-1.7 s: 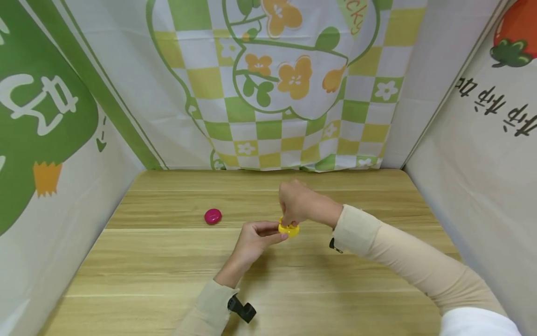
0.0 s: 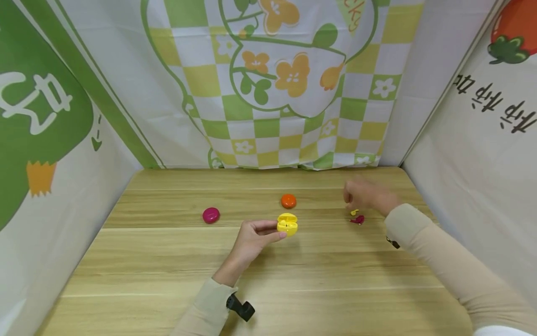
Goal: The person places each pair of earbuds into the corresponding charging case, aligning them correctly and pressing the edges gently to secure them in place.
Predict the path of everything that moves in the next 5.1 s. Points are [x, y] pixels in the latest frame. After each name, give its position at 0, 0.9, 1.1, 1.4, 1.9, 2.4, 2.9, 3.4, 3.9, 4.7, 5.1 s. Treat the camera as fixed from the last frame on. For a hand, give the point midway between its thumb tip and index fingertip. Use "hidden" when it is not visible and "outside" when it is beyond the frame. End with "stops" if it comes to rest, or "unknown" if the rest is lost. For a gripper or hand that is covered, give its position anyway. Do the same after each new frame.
yellow earbud: [354, 212] hidden hidden hidden [344, 195] [329, 194] [308, 202] [294, 213] [292, 217] [288, 220] hidden
right hand: [340, 207] [344, 214] [344, 213] [343, 207] [336, 194] [322, 192] [301, 200] [288, 211] [286, 216] [283, 218] [283, 209]

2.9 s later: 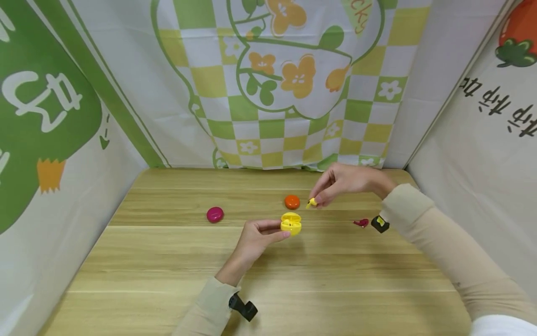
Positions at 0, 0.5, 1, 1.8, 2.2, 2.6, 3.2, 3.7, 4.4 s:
yellow earbud: [312, 203] [299, 213] [297, 218] [292, 220] hidden hidden hidden hidden hidden
right hand: [305, 200] [292, 212] [290, 216] [287, 219] [287, 210] [284, 211] [283, 212] [286, 214] [290, 216]

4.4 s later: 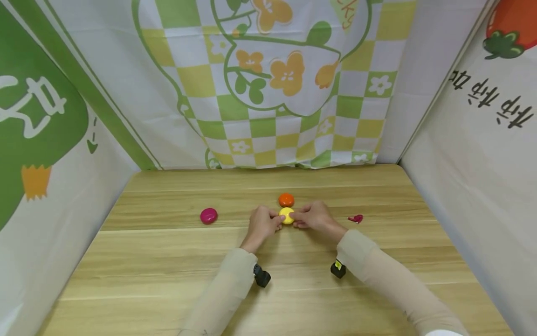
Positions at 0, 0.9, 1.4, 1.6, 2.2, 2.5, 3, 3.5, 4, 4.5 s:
magenta charging case: [208, 216] [208, 216] [208, 216] [208, 216] [207, 216] [208, 217] [215, 211] [233, 215] [267, 237] [285, 237]
left hand: [277, 217] [264, 213] [207, 215] [191, 217] [194, 213] [199, 215] [206, 212] [225, 218] [256, 233] [276, 234]
right hand: [284, 215] [280, 210] [229, 213] [217, 212] [208, 213] [207, 214] [213, 209] [229, 211] [261, 229] [277, 227]

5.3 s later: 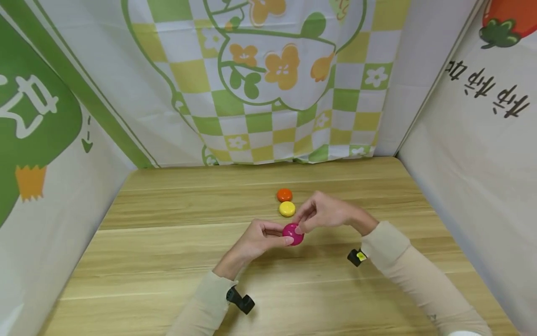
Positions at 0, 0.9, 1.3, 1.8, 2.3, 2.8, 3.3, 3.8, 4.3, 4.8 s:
magenta earbud: [352, 213] [352, 213] [352, 213] [351, 212] [343, 212] [337, 210] [334, 210] [331, 209] [332, 215] [335, 225]
magenta earbud: [357, 211] [357, 211] [357, 211] [356, 213] [351, 210] [346, 207] [341, 205] hidden hidden hidden
right hand: [287, 227] [328, 196] [344, 205] [346, 210] [338, 211] [333, 212] [328, 210] [327, 209] [328, 214] [331, 224]

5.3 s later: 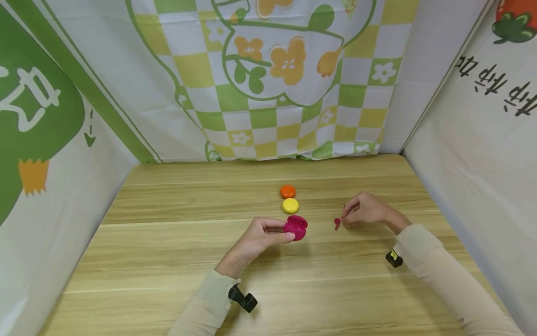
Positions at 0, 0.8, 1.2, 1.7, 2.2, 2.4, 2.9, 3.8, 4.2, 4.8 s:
magenta earbud: [337, 223] [330, 222] [330, 222] [326, 201] [319, 196] [313, 196] [297, 203] [287, 215] [287, 216] hidden
right hand: [335, 220] [320, 219] [320, 219] [319, 202] [312, 198] [306, 198] [289, 206] [280, 217] [280, 218] [309, 193]

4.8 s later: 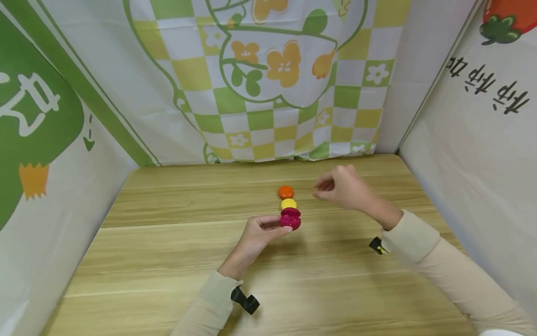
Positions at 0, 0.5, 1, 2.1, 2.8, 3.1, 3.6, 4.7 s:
magenta earbud: [347, 204] [347, 204] [345, 205] [344, 201] [344, 183] [338, 181] [319, 187] [295, 213]
right hand: [306, 192] [341, 192] [339, 203] [336, 197] [335, 185] [330, 184] [312, 190] [289, 216]

